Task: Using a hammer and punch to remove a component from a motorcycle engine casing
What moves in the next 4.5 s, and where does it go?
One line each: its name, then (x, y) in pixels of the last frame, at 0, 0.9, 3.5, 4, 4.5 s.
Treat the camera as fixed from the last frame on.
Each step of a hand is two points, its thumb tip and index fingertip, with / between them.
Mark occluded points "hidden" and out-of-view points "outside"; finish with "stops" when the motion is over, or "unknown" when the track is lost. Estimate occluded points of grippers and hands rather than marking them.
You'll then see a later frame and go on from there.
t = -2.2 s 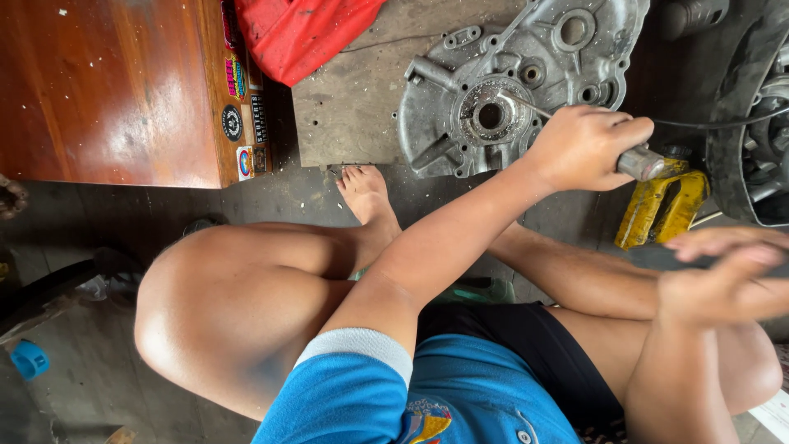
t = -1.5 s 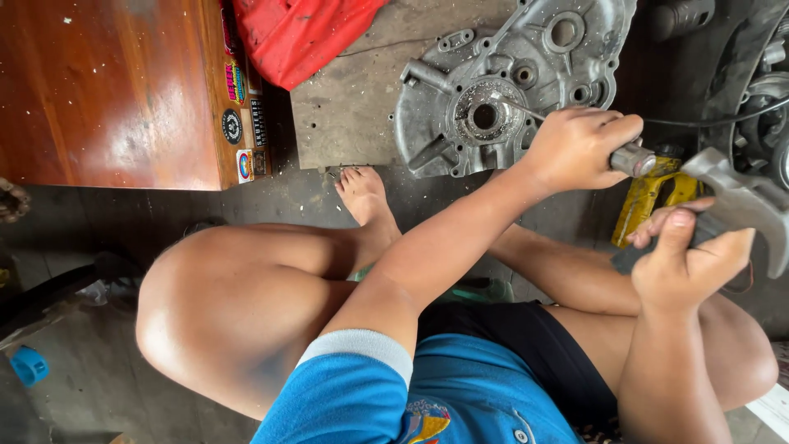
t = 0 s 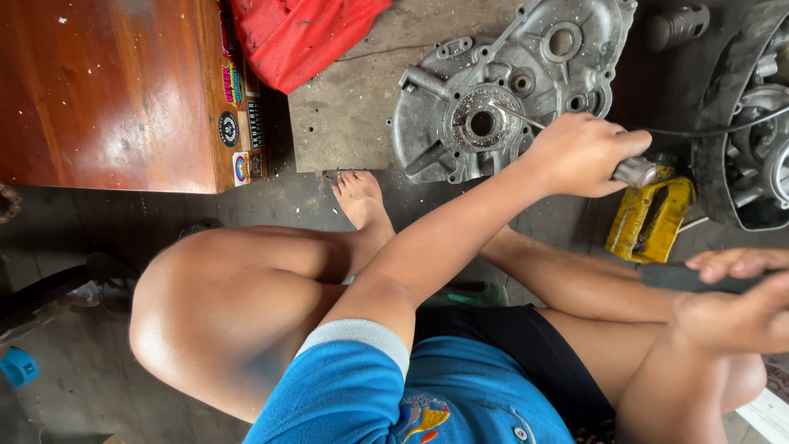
claw hammer with dark grip: (727, 280) (726, 277) (783, 267) outside outside
thick-handled screwdriver with metal cap: (579, 144) (584, 141) outside stops
right hand: (776, 265)/(725, 266) (761, 250)/(744, 249) (755, 257)/(741, 263) (773, 262)/(768, 266) (765, 252)/(763, 254)

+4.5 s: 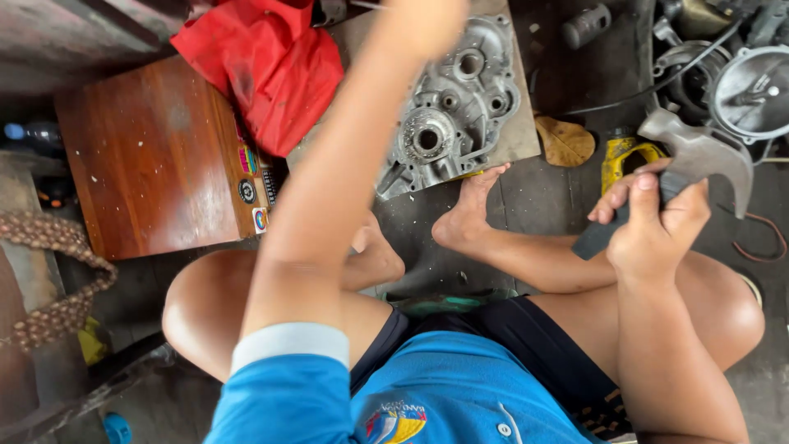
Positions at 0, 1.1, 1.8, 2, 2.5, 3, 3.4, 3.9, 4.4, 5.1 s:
claw hammer with dark grip: (676, 176) (630, 160) (648, 173) (644, 171) (649, 167) (642, 167) (664, 191) (660, 194) (654, 192) (665, 216)
flat steel chisel with dark handle: hidden (447, 120) (337, 53) (353, 82) (343, 85) stops
long shiny steel punch rod: hidden hidden hidden hidden hidden hidden (473, 106) (415, 125) (407, 118) (429, 113)
left hand: (443, 16)/(444, 31) (563, 145)/(555, 117) (483, 35)/(471, 21) (426, 50)/(414, 17) unknown
right hand: (647, 172)/(652, 175) (614, 155)/(616, 167) (626, 166)/(631, 172) (619, 172)/(625, 174) (630, 162)/(633, 166) (622, 162)/(625, 164) (684, 160)/(674, 168) (688, 153)/(677, 165) (678, 151)/(670, 163) (673, 194)/(683, 191)

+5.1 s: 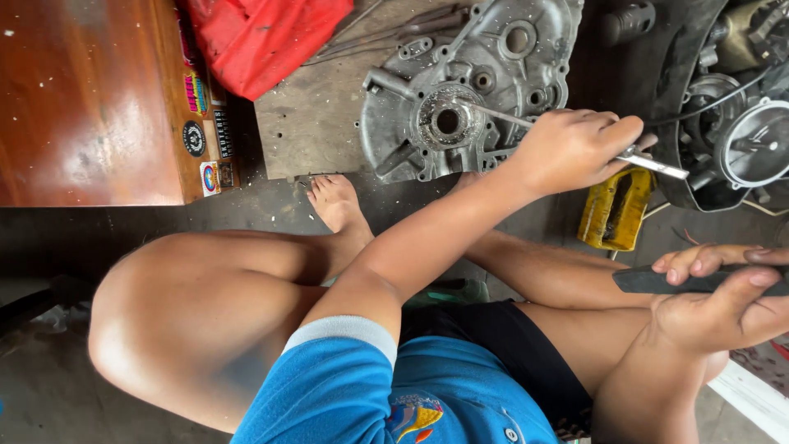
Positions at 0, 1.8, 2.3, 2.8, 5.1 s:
claw hammer with dark grip: (727, 280) (712, 264) (732, 170) (723, 156) (690, 233)
long shiny steel punch rod: (573, 138) (585, 119) (588, 119) (566, 110) (550, 112)
left hand: (642, 144)/(614, 139) (639, 121)/(643, 109) (641, 115)/(643, 109) (632, 115)/(634, 105) (599, 113)/(608, 102)
right hand: (753, 266)/(748, 256) (738, 226)/(715, 237) (731, 179)/(708, 204) (718, 179)/(709, 195) (709, 200)/(700, 204)

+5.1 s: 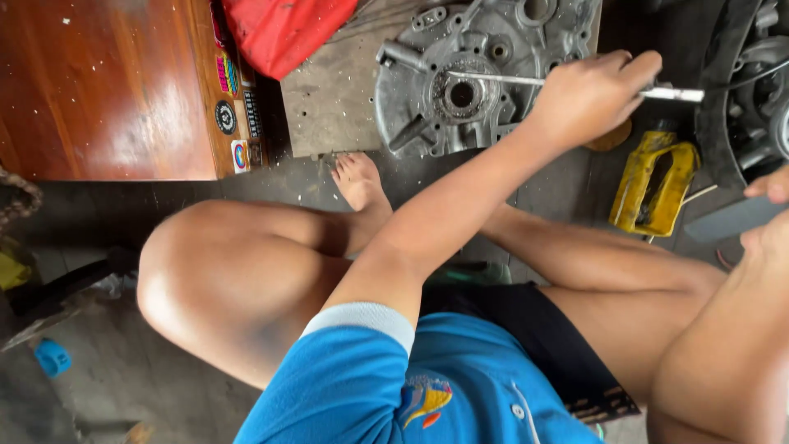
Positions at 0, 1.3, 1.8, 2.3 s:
claw hammer with dark grip: (740, 220) outside outside (788, 295)
long shiny steel punch rod: (577, 84) hidden outside hidden
right hand: (763, 183)/(752, 188) outside outside outside

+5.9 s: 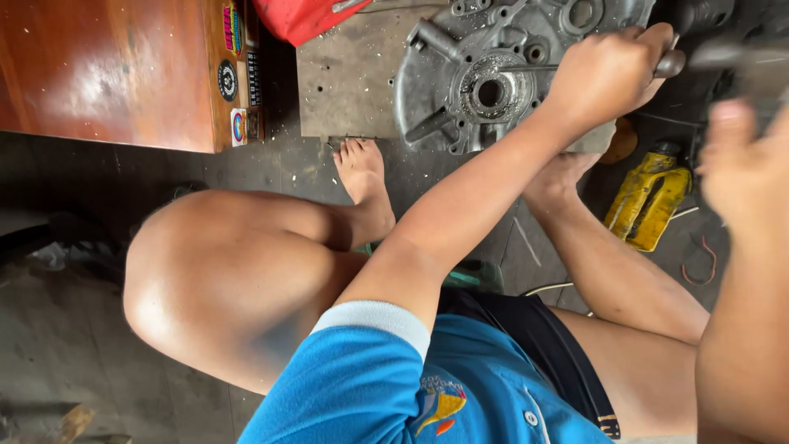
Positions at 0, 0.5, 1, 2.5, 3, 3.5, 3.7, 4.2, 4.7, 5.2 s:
claw hammer with dark grip: (758, 80) (755, 76) (735, 110) (751, 90) (688, 115) (693, 45) (666, 41) (642, 141) (689, 215) (699, 241)
gray metal engine casing: (524, 62) (524, 62) (524, 62) (524, 62) (524, 62) (524, 62) (529, 67) (558, 91) (551, 70) (551, 70)
dark round-handled screwdriver: (592, 67) (589, 73) (596, 66) (582, 68) (560, 75) (384, 76) (383, 100) (441, 71) (582, 129) (593, 125)
left hand: (663, 75)/(656, 49) (670, 69)/(661, 47) (667, 71)/(662, 54) (669, 66)/(651, 54) (619, 71)/(614, 66) (482, 25)/(446, 3) (471, 88)/(417, 10) (478, 63)/(514, 13) (624, 178)/(622, 164) (652, 159)/(624, 158)
right hand: (712, 105)/(736, 96) (732, 116)/(745, 123) (751, 126)/(719, 144) (748, 113)/(710, 145) (654, 161)/(642, 145) (632, 47)/(669, 41) (611, 45)/(632, 47) (602, 140)/(623, 134) (664, 203)/(663, 212) (673, 231)/(673, 237)

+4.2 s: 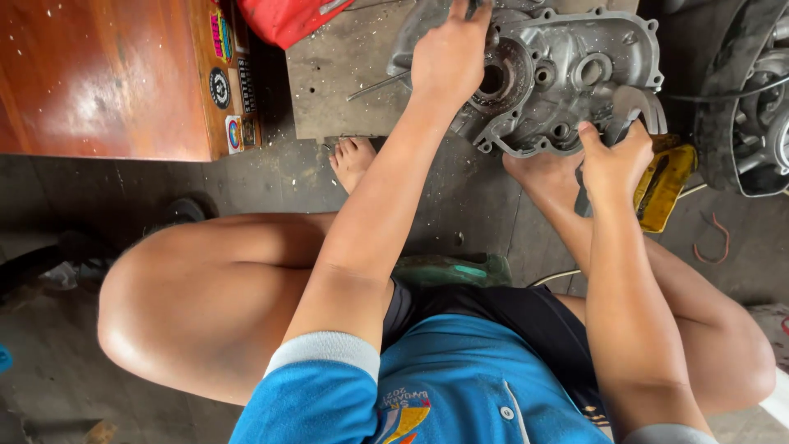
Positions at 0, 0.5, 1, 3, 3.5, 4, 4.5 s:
claw hammer with dark grip: (626, 121) (677, 189) (688, 214) (692, 166) (730, 199) (728, 116) (738, 93)
gray metal engine casing: (533, 76) (523, 57) stops
dark round-handled screwdriver: (419, 69) (563, 114) (572, 108) (557, 91) (573, 64) (559, 68) (545, 64)
left hand: (454, 57)/(485, 5) (610, 158)/(606, 144) (633, 137)/(606, 138) (621, 87)/(594, 100) (626, 82)/(603, 83) (614, 90)/(601, 87) (582, 83)/(574, 81)
right hand: (587, 123)/(607, 115) (652, 180)/(651, 189) (661, 207)/(661, 213) (669, 167)/(649, 154) outside/(765, 147) (706, 121)/(696, 144) (682, 112)/(671, 131)

